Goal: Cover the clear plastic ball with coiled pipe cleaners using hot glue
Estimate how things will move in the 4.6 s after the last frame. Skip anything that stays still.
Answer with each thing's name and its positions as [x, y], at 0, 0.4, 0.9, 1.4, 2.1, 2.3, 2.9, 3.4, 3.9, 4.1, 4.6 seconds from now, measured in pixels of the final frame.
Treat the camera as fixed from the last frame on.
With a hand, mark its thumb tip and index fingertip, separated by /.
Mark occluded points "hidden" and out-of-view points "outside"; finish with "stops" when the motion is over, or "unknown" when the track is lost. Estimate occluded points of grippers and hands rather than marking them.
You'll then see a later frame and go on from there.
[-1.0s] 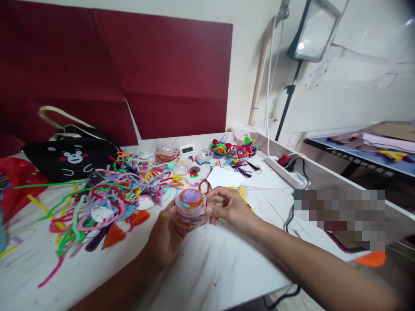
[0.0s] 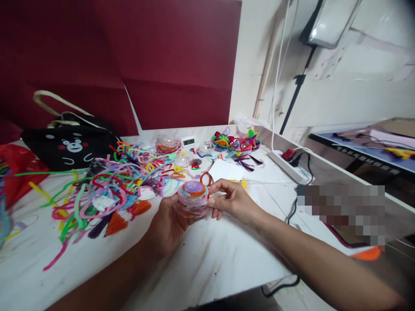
yellow hot glue gun: [243, 183] [243, 183] [243, 183] [243, 183] [243, 183] [243, 183] [243, 183] [243, 183] [243, 183] [233, 187] [237, 187]
left hand: [189, 193]/[200, 191] [189, 192]/[200, 192] [186, 192]/[200, 191] [187, 194]/[195, 185] [195, 201]/[189, 187] [197, 202]/[189, 183] [192, 195]/[196, 184] [195, 193]/[197, 184] [191, 188]/[193, 181] [187, 185]/[188, 177] [184, 183]/[184, 174]
right hand: [201, 205]/[210, 195] [202, 205]/[212, 198] [202, 204]/[209, 198] [200, 210]/[206, 195] [199, 210]/[201, 199] [200, 208]/[202, 199] [201, 207]/[204, 199] [200, 206]/[203, 197] [199, 193]/[203, 187] [226, 185]/[228, 180] [245, 196]/[250, 198]

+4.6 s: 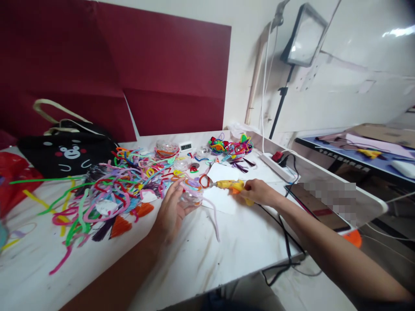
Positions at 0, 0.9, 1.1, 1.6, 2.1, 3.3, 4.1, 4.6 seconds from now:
clear plastic ball with coiled pipe cleaners: [190, 192] [174, 182] [182, 183] [201, 193] [200, 195] [193, 193] stops
yellow hot glue gun: [233, 187] [232, 178] [230, 181] [231, 181] [249, 150] [225, 197] [222, 200] [221, 203]
left hand: [187, 183]/[185, 175] [163, 175]/[170, 168] [175, 177]/[181, 172] [197, 186]/[196, 181] [195, 186]/[193, 182] [190, 185]/[188, 181] stops
right hand: [241, 194]/[245, 196] [241, 186]/[244, 188] [238, 190]/[242, 192] [236, 189]/[242, 191] [249, 169]/[250, 168] [225, 215]/[223, 207] [226, 216]/[220, 203] [226, 217]/[219, 203]

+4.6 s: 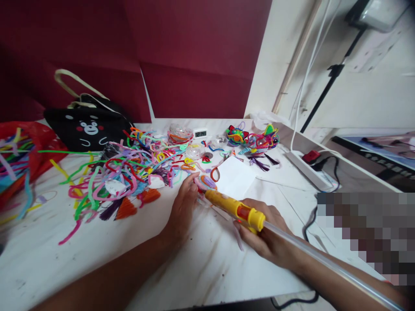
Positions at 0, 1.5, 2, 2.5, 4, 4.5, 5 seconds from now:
yellow hot glue gun: [237, 210] [234, 219] [235, 220] [236, 220] [256, 183] [257, 185] [257, 204]
right hand: [239, 225]/[234, 210] [235, 238]/[232, 215] [235, 240]/[231, 215] [237, 241]/[232, 217] [253, 196]/[252, 195] [252, 199]/[253, 191] [251, 224]/[250, 211]

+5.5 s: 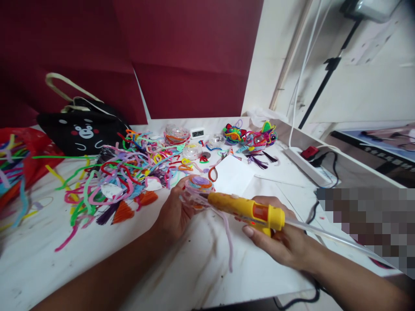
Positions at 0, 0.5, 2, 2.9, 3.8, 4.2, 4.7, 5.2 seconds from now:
clear plastic ball with coiled pipe cleaners: [197, 192] [199, 192] [196, 192] [200, 195] [197, 193] [196, 192] [194, 191] [189, 186]
yellow hot glue gun: [248, 211] [246, 213] [249, 214] [244, 215] [248, 213] [249, 212] [250, 210] [251, 188]
left hand: [193, 183]/[199, 176] [195, 183]/[201, 179] [193, 185]/[196, 182] [196, 185]/[201, 182] [193, 185]/[200, 186] [193, 184]/[202, 186] [188, 186]/[199, 186] [183, 176]/[189, 180]
right hand: [246, 228]/[242, 216] [243, 228]/[239, 216] [250, 227]/[249, 218] [244, 229]/[240, 219] [247, 226]/[248, 220] [247, 227]/[246, 218] [247, 226]/[244, 214] [245, 203]/[249, 197]

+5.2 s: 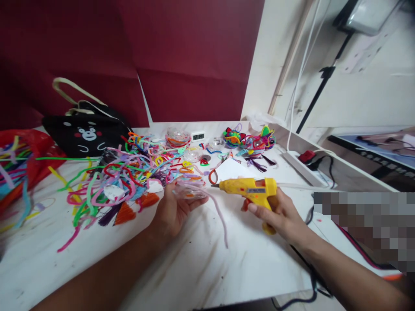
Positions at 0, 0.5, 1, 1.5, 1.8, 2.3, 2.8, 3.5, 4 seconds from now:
clear plastic ball with coiled pipe cleaners: [190, 188] [190, 185] [192, 191] [198, 192] [199, 194] [201, 196] [203, 198] [202, 200] [202, 202]
yellow hot glue gun: [251, 190] [238, 199] [226, 208] stops
left hand: [184, 178]/[191, 182] [181, 177]/[182, 172] [182, 178]/[186, 174] [190, 181]/[192, 177] [193, 183]/[195, 180] [192, 183]/[199, 182] [196, 184]/[202, 184] [197, 185]/[202, 186] [198, 186]/[204, 187]
right hand: [245, 205]/[248, 199] [235, 205]/[241, 209] [212, 209]/[224, 208] [199, 199]/[216, 199] [201, 200]/[217, 200] [202, 203]/[220, 202] [204, 204]/[221, 204] [206, 208]/[221, 204] [207, 210]/[223, 205]

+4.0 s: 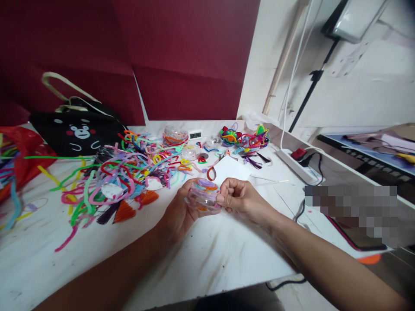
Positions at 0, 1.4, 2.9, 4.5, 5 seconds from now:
clear plastic ball with coiled pipe cleaners: [204, 196] [211, 213] [213, 214] [210, 221] [205, 212]
right hand: [210, 203]/[223, 199] [225, 238]/[203, 187] [230, 248]/[211, 187] [233, 253]/[203, 201] unknown

